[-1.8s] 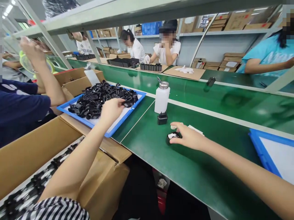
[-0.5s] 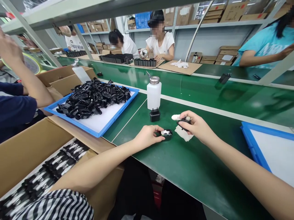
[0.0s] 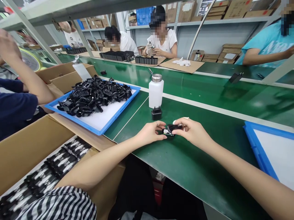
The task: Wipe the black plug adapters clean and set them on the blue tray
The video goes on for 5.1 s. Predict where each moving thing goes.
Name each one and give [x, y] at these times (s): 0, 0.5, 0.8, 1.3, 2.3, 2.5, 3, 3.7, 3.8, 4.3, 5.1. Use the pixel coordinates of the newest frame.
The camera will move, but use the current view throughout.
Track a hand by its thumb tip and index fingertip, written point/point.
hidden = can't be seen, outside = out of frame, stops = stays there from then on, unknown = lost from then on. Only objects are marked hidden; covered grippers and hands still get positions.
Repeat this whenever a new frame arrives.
black plug adapter: [157, 114] [157, 114] [157, 114] [157, 114] [157, 113] [161, 116] outside outside outside outside hidden
black plug adapter body: [169, 133] [168, 134] [168, 135] [171, 136] [159, 120] [160, 122] outside outside outside outside hidden
black pronged adapter cover: [175, 128] [169, 131] [168, 133] [171, 134] [159, 117] [160, 120] hidden hidden hidden hidden hidden
left hand: [166, 138]/[166, 126] [166, 138]/[168, 129] [167, 138]/[167, 131] [167, 141]/[162, 136] [159, 130]/[154, 115] [162, 131]/[160, 118] [163, 135]/[161, 126] [164, 134]/[161, 126] [165, 133]/[161, 126] [165, 134]/[161, 126] [165, 136]/[163, 126]
right hand: [172, 130]/[174, 127] [171, 135]/[168, 128] [171, 136]/[168, 130] [171, 137]/[167, 135] [158, 123]/[160, 103] [161, 129]/[160, 116] outside outside outside outside [225, 119]/[227, 112]

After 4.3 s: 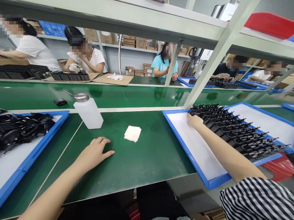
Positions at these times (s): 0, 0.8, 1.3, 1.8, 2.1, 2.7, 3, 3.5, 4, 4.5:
white wiping cloth: [133, 133] [133, 133] [133, 133] [133, 136] [128, 126] [78, 78] [84, 93] stops
black plug adapter body: [61, 103] [61, 103] [61, 103] [61, 103] [61, 103] [61, 103] [61, 103] [61, 103] [61, 103] [129, 100]
left hand: [114, 149]/[110, 143] [115, 152]/[111, 142] [111, 146]/[111, 141] [130, 132]/[132, 128] [126, 125]/[124, 123] [89, 93]/[80, 81] [92, 98]/[83, 93] [85, 92]/[82, 90] [86, 100]/[90, 95] [81, 102]/[90, 95]
right hand: [190, 119]/[188, 115] [153, 115]/[153, 110] [130, 111]/[129, 111] [130, 112]/[129, 111] [130, 112]/[129, 111] [130, 112]/[129, 111] [130, 112]/[129, 111] [130, 112]/[129, 111] [130, 112]/[129, 111] [132, 104]/[136, 100]

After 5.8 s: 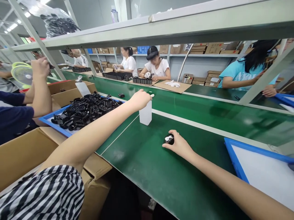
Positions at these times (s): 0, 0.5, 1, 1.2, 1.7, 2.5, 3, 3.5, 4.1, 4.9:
white wiping cloth: [151, 97] [152, 92] [175, 126] [173, 142] [167, 140] [143, 146] [141, 141] stops
black plug adapter body: [169, 140] [163, 148] [167, 148] [171, 150] [170, 149] [158, 158] [141, 154] [141, 154] [141, 154] [142, 151]
black pronged adapter cover: hidden hidden hidden hidden hidden hidden hidden [135, 128] [142, 137] [143, 149]
left hand: [143, 100]/[149, 101] [147, 97]/[155, 96] [169, 135]/[177, 132] [167, 146]/[178, 143] [166, 150]/[172, 144] [139, 139]/[143, 131] [91, 124]/[93, 117] [134, 127]/[135, 122] [142, 136]/[143, 136] [141, 155]/[143, 147]
right hand: [164, 144]/[168, 134] [166, 151]/[165, 145] [165, 152]/[168, 149] [166, 151]/[166, 148] [166, 151]/[171, 152] [159, 159]/[161, 155] [149, 155]/[149, 146] [144, 143]/[145, 130] [141, 143]/[140, 134] [146, 153]/[144, 147]

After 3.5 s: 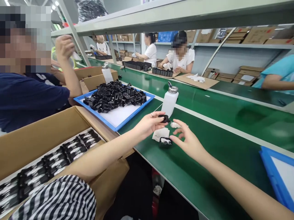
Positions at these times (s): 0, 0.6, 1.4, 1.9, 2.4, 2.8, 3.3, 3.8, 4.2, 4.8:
black pronged adapter cover: [163, 119] [171, 128] [166, 139] [168, 139] [167, 139] [168, 139] stops
black plug adapter body: [162, 93] [162, 93] [162, 93] [162, 93] [162, 93] [215, 114] [187, 125] [185, 142] hidden hidden
left hand: [162, 118]/[164, 113] [170, 127]/[171, 128] [165, 145]/[166, 138] [165, 146]/[162, 142] [166, 145]/[164, 144] [166, 146]/[165, 140] [166, 145]/[166, 139] [166, 145]/[165, 138] [165, 145]/[162, 143] [165, 146]/[163, 142]
right hand: [172, 135]/[172, 122] [171, 133]/[170, 124] [169, 144]/[168, 139] [168, 146]/[166, 139] [166, 145]/[165, 139] [210, 115]/[218, 110] [185, 131]/[187, 124] [180, 150]/[180, 130] [165, 145]/[166, 140] [166, 143]/[166, 140]

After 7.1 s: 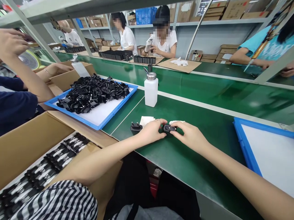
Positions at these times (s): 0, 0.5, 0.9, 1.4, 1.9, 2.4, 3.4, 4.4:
black plug adapter body: [136, 129] [136, 129] [136, 129] [136, 129] [135, 128] [136, 129] [175, 137] outside
black pronged adapter cover: [136, 126] [136, 126] [136, 126] [136, 126] [133, 125] [134, 125] [179, 137] hidden
black plug adapter body: [169, 130] [168, 131] [171, 130] [171, 135] [136, 136] [137, 137] [177, 148] outside
black pronged adapter cover: [170, 128] [169, 128] [172, 128] [171, 133] [137, 133] [137, 135] [177, 146] hidden
black plug adapter body: [119, 76] [119, 76] [119, 76] [119, 76] [119, 76] [183, 89] [169, 114] [169, 114]
left hand: [165, 134]/[167, 123] [165, 133]/[166, 125] [165, 135]/[164, 130] [160, 142]/[160, 131] [138, 144]/[133, 116] [138, 143]/[135, 118] [180, 156]/[175, 118] [169, 148]/[171, 143]
right hand: [172, 130]/[170, 128] [170, 133]/[168, 126] [170, 135]/[170, 131] [164, 138]/[162, 134] [147, 122]/[150, 112] [181, 90]/[187, 85] [174, 162]/[174, 130] outside

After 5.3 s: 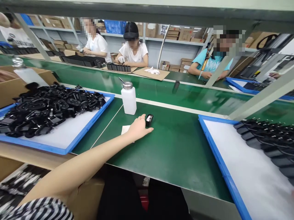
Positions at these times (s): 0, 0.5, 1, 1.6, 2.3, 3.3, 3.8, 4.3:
white wiping cloth: [125, 130] [125, 130] [125, 130] [136, 123] [151, 134] [147, 146] [145, 144] [163, 140]
black plug adapter body: [149, 120] [151, 140] [144, 147] [144, 147] [144, 147] [138, 147] [137, 147] [143, 150]
black pronged adapter cover: hidden hidden hidden [56, 119] [122, 123] [141, 137] stops
left hand: [153, 128]/[146, 118] [148, 144]/[149, 138] [123, 147]/[124, 139] [58, 122]/[57, 117] [116, 124]/[118, 121] [143, 155]/[138, 148] [142, 156]/[138, 149] [131, 139]/[137, 129]

